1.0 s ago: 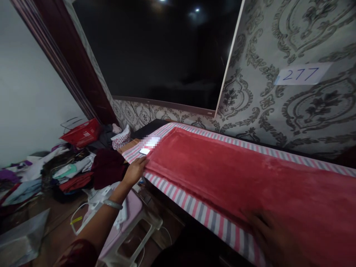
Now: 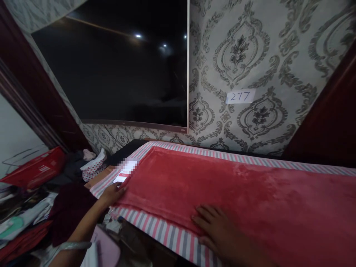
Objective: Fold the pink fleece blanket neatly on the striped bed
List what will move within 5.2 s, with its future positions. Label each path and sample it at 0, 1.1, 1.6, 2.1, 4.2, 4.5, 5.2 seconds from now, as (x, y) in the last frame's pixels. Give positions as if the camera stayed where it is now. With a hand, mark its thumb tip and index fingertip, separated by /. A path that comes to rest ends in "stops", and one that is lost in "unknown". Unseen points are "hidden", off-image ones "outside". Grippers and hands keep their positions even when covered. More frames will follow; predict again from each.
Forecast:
pink fleece blanket: (245, 204) (215, 179) (175, 181) (165, 188) (246, 196) (245, 190) (250, 185)
left hand: (126, 186)/(124, 187) (124, 191)/(121, 194) (123, 192)/(122, 198) (122, 196)/(121, 199) (236, 161)/(232, 155) (239, 155)/(233, 155) (254, 155)/(245, 157)
right hand: (199, 241)/(188, 216) (164, 158)/(161, 151) (154, 154)/(155, 150) (156, 152)/(157, 153) (300, 235)/(295, 211) (299, 236)/(296, 213) outside

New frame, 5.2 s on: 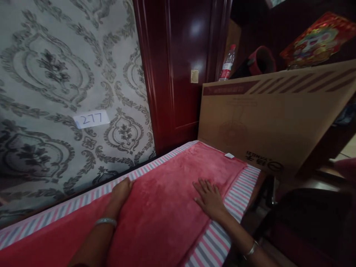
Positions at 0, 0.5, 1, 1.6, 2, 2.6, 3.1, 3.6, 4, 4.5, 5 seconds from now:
pink fleece blanket: (136, 219) (156, 200) (165, 193) (162, 196) (160, 198) (161, 200) (164, 197) (162, 198) (145, 198) (149, 204) (161, 191)
left hand: (134, 179)/(131, 184) (152, 165)/(149, 174) (158, 165)/(155, 170) (155, 166)/(154, 171) (155, 168)/(154, 172) (152, 169)/(149, 174) (152, 169)/(149, 174) (154, 171)/(152, 174) (178, 187)/(178, 176) (206, 225)/(208, 207) (222, 188)/(224, 188)
right hand: (195, 196)/(194, 182) (212, 169)/(215, 161) (222, 163)/(226, 158) (197, 152)/(199, 147) (205, 146)/(207, 148) (203, 145)/(206, 145) (214, 150)/(220, 154) (217, 152)/(221, 155) (227, 155)/(235, 162) (233, 157)/(236, 159) (233, 155)/(237, 158)

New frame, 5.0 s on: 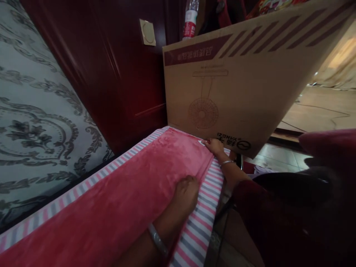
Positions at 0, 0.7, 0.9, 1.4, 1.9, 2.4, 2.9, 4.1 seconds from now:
pink fleece blanket: (114, 215) (123, 204) (107, 215) outside outside outside outside outside
left hand: (190, 189)/(194, 186) (209, 182)/(207, 169) (192, 201)/(195, 187) outside outside outside unknown
right hand: (202, 141)/(206, 143) (203, 140)/(206, 143) (203, 141)/(206, 144) (204, 148)/(202, 145) (185, 227)/(174, 224) (179, 243)/(166, 236) outside outside

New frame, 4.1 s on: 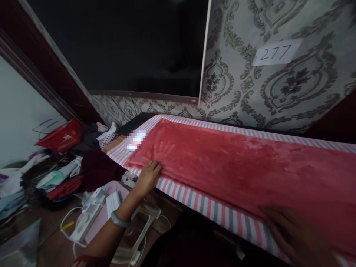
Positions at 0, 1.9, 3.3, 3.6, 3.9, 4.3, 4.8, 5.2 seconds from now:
pink fleece blanket: (256, 172) (302, 180) (352, 187) (306, 180) (302, 176) (301, 175) (310, 188) (303, 184)
left hand: (157, 171)/(162, 168) (201, 130)/(198, 130) (281, 163)/(275, 168) (258, 129)/(254, 128) (262, 127)/(255, 129) (255, 126)/(250, 131) (223, 122)/(219, 125) (220, 124)/(214, 125)
right hand: (269, 221)/(260, 210) (251, 155)/(233, 150) unknown

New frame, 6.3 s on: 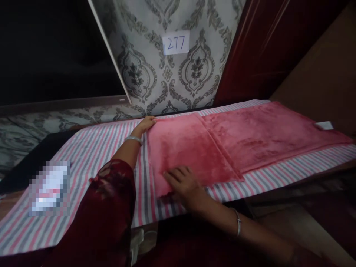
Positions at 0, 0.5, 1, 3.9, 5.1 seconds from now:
pink fleece blanket: (225, 145) (216, 145) (211, 141) hidden (196, 139)
left hand: (158, 122)/(157, 123) (153, 121)/(149, 125) (189, 120)/(185, 117) unknown
right hand: (162, 189)/(161, 175) (149, 206)/(153, 185) (191, 170)/(188, 149) unknown

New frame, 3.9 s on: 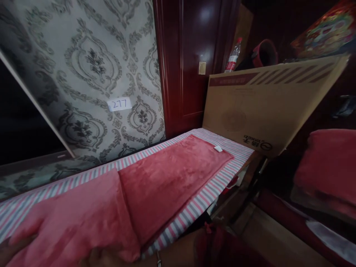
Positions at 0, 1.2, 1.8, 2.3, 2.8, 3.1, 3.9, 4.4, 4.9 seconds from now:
pink fleece blanket: hidden (152, 177) (173, 168) (183, 167) (184, 166) (175, 170) (144, 199) (140, 206) (135, 207)

